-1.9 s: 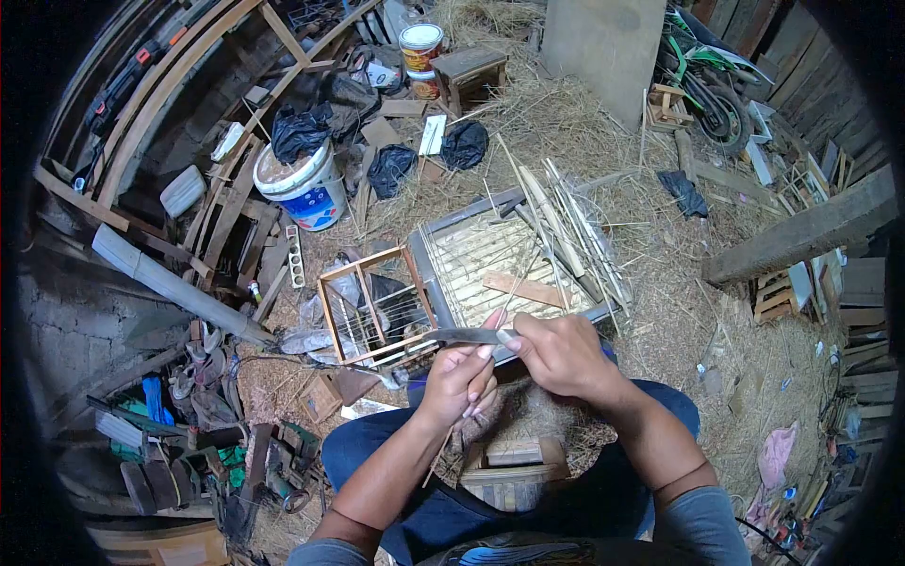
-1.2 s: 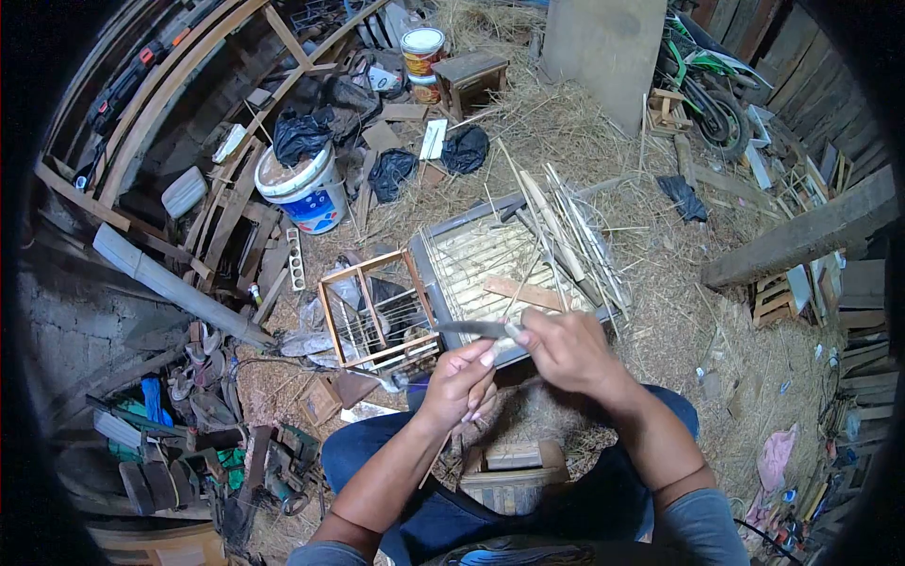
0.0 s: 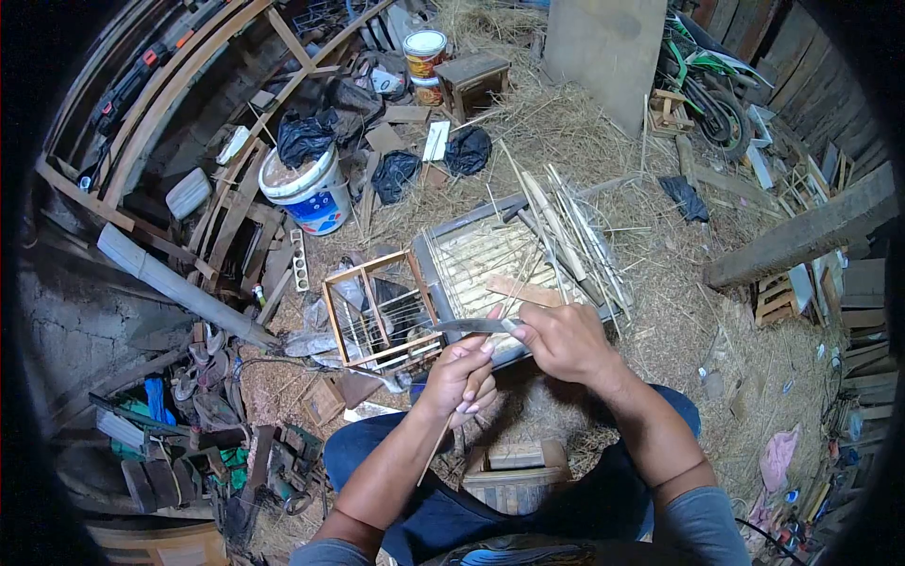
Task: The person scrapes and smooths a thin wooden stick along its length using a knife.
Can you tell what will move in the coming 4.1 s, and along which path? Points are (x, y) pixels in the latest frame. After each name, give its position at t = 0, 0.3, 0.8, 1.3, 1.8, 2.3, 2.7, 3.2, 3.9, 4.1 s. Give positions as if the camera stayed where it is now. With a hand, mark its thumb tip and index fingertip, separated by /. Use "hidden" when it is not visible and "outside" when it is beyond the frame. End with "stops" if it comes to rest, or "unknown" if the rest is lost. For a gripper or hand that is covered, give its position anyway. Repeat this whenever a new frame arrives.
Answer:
knife with dark handle: (498, 327) (519, 293) (554, 260) (477, 338) (477, 340) (477, 341) (506, 298) (485, 337) (516, 291) (487, 325)
left hand: (486, 344)/(500, 316) (477, 347)/(497, 318) (495, 354)/(512, 326) (474, 345)/(495, 322) (480, 352)/(500, 339) (484, 353)/(500, 331) (485, 355)/(496, 329) (486, 358)/(505, 341) (472, 349)/(488, 328) (477, 353)/(492, 337)
right hand: (516, 326)/(532, 326) (532, 301)/(548, 306) (525, 287)/(524, 297) (499, 342)/(513, 338) (500, 340)/(508, 335) (501, 337)/(518, 336) (522, 305)/(532, 309) (507, 337)/(523, 341) (534, 298)/(549, 312) (507, 328)/(519, 330)

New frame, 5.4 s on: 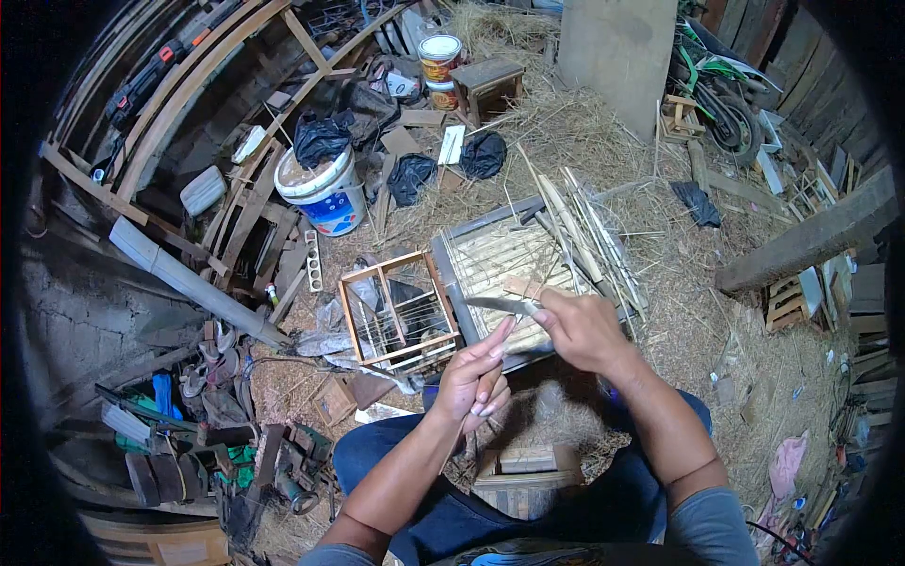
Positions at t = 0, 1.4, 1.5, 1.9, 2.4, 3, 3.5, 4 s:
knife with dark handle: (518, 306) (542, 277) (578, 239) (604, 253) (555, 274) (500, 314) (498, 330) (495, 338)
thin wooden stick: (498, 347) (495, 351) (496, 352) (526, 339) (517, 349) (490, 353) stops
left hand: (494, 349)/(510, 321) (487, 356)/(508, 324) (486, 357)/(507, 325) (519, 370)/(525, 337) (519, 342)/(532, 338) (491, 341)/(499, 318) (502, 358)/(513, 337) (499, 356)/(515, 336)
right hand: (534, 312)/(545, 311) (561, 283)/(570, 292) (581, 247)/(585, 260) (575, 257)/(574, 272) (524, 297)/(527, 311) (518, 323)/(533, 326) (525, 334)/(536, 333) (518, 338)/(535, 335)

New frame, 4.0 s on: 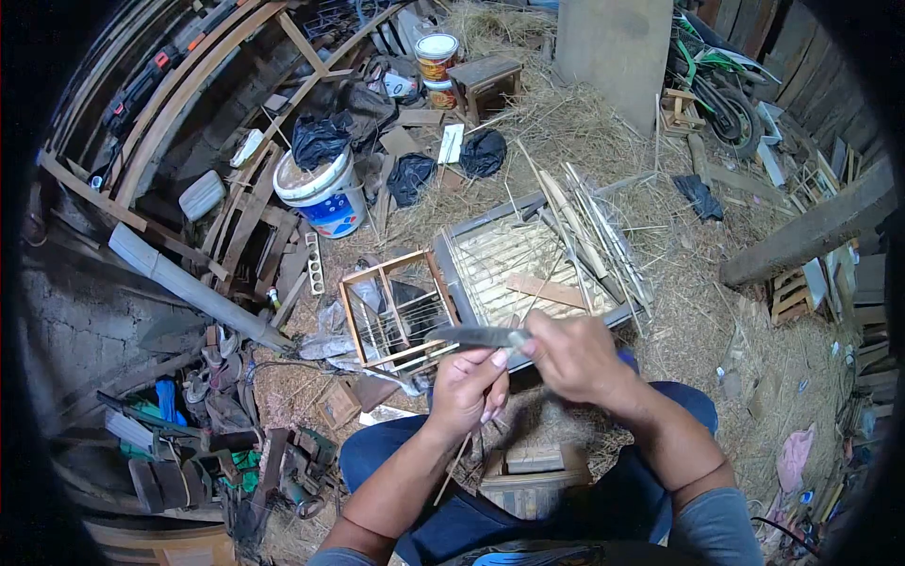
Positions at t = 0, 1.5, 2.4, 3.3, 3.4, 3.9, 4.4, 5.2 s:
knife with dark handle: (499, 337) (533, 292) (558, 273) (497, 345) (520, 306) (499, 339) (508, 331) (551, 276)
right hand: (524, 336)/(540, 333) (549, 302)/(560, 301) (543, 288)/(542, 301) (525, 343)/(529, 335) (538, 318)/(540, 310) (525, 338)/(534, 334) (534, 332)/(539, 325) (567, 283)/(566, 291)

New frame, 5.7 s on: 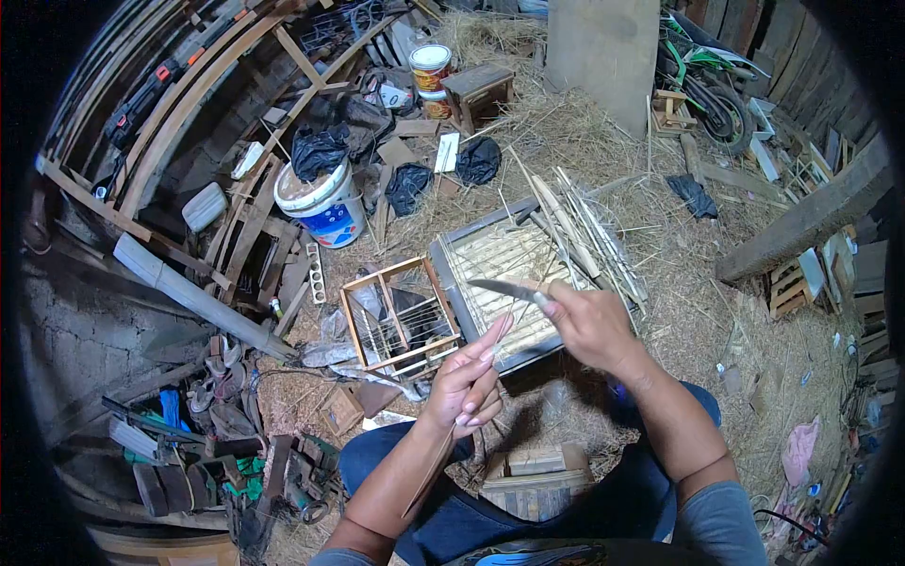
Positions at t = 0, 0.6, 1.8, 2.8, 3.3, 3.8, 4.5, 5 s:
knife with dark handle: (523, 293) (571, 260) (501, 327) (539, 277) (500, 340) (550, 281) (513, 323) (515, 315)
thin wooden stick: (485, 362) (502, 367) (484, 370) (495, 363) (491, 370) (512, 370) (489, 367) (487, 366)
left hand: (485, 350)/(509, 332) (515, 367)/(528, 334) (492, 351)/(515, 331) (498, 359)/(512, 328) (495, 356)/(521, 345) (516, 366)/(529, 339) (490, 354)/(509, 326) (491, 357)/(508, 329)
right hand: (539, 311)/(548, 306) (552, 276)/(548, 293) (524, 330)/(539, 329) (556, 288)/(568, 296) (524, 342)/(535, 334) (530, 309)/(538, 316) (532, 336)/(543, 328) (530, 332)/(545, 330)

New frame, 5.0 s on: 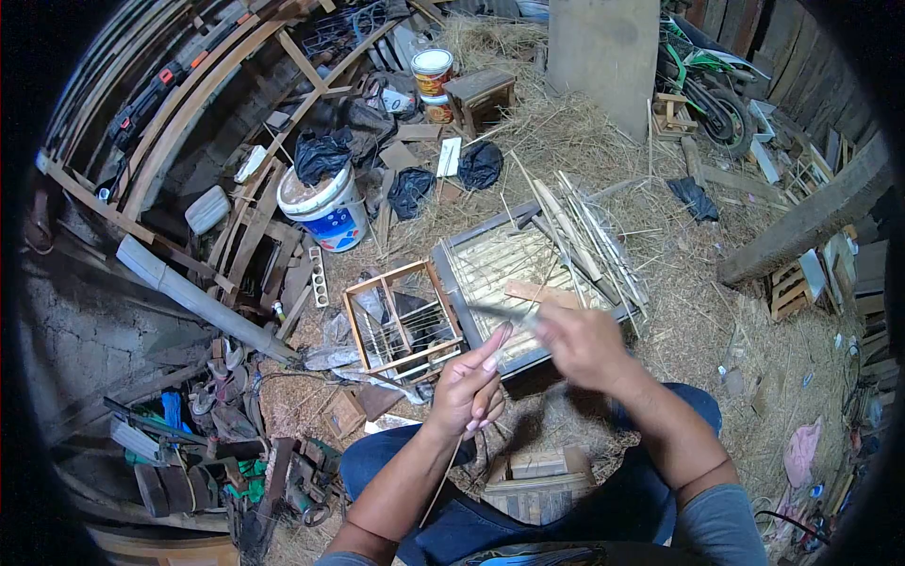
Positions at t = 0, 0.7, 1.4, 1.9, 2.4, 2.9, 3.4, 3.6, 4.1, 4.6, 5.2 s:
knife with dark handle: (518, 317) (527, 299) (567, 273) (631, 229) (646, 229) (597, 256) (486, 345) (486, 352) (518, 305) (487, 351) (517, 299)
thin wooden stick: (489, 368) (493, 363) (517, 367) (542, 351) (560, 350) (541, 345) (494, 353) (491, 361) (495, 348) stops
left hand: (493, 359)/(510, 332) (495, 358)/(512, 330) (517, 363)/(536, 357) (521, 372)/(540, 367) (531, 382)/(544, 372) (520, 368)/(538, 358) (487, 352)/(491, 322) (486, 358)/(495, 326) (489, 359)/(504, 326) stops
right hand: (532, 334)/(547, 333) (549, 306)/(555, 310) (537, 300)/(544, 312) (601, 237)/(606, 250) (624, 222)/(626, 246) (570, 264)/(577, 280) (509, 353)/(527, 351) (511, 355)/(527, 351) (540, 311)/(551, 313) (520, 350)/(534, 347) (540, 306)/(552, 310)

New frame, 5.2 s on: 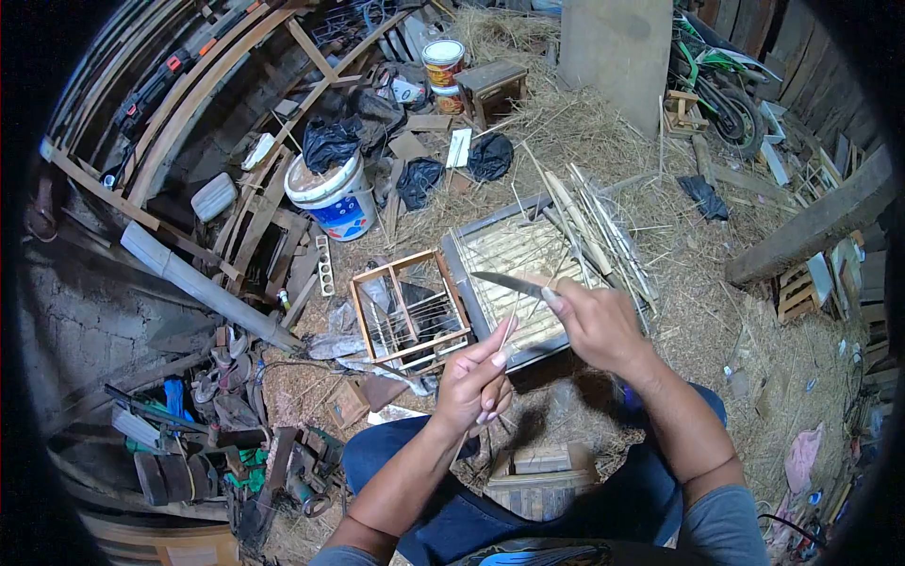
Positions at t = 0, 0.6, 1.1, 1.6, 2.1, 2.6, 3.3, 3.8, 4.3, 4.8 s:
knife with dark handle: (530, 289) (502, 332) (497, 344) (518, 320) (526, 304) (534, 289) (513, 322) (512, 320) (517, 318) (519, 313)
left hand: (501, 352)/(514, 322) (504, 342)/(512, 313) (503, 352)/(511, 325) (505, 348)/(516, 319) (505, 346)/(524, 329) (504, 349)/(517, 317) (512, 350)/(518, 323) (510, 356)/(525, 339) (512, 359)/(520, 330) (509, 349)/(524, 322)
right hand: (553, 297)/(565, 301) (527, 334)/(543, 332) (526, 346)/(540, 343) (540, 320)/(556, 324) (546, 309)/(556, 309) (555, 299)/(567, 304) (537, 326)/(549, 327) (536, 324)/(549, 321) (541, 323)/(554, 326) (541, 318)/(556, 317)

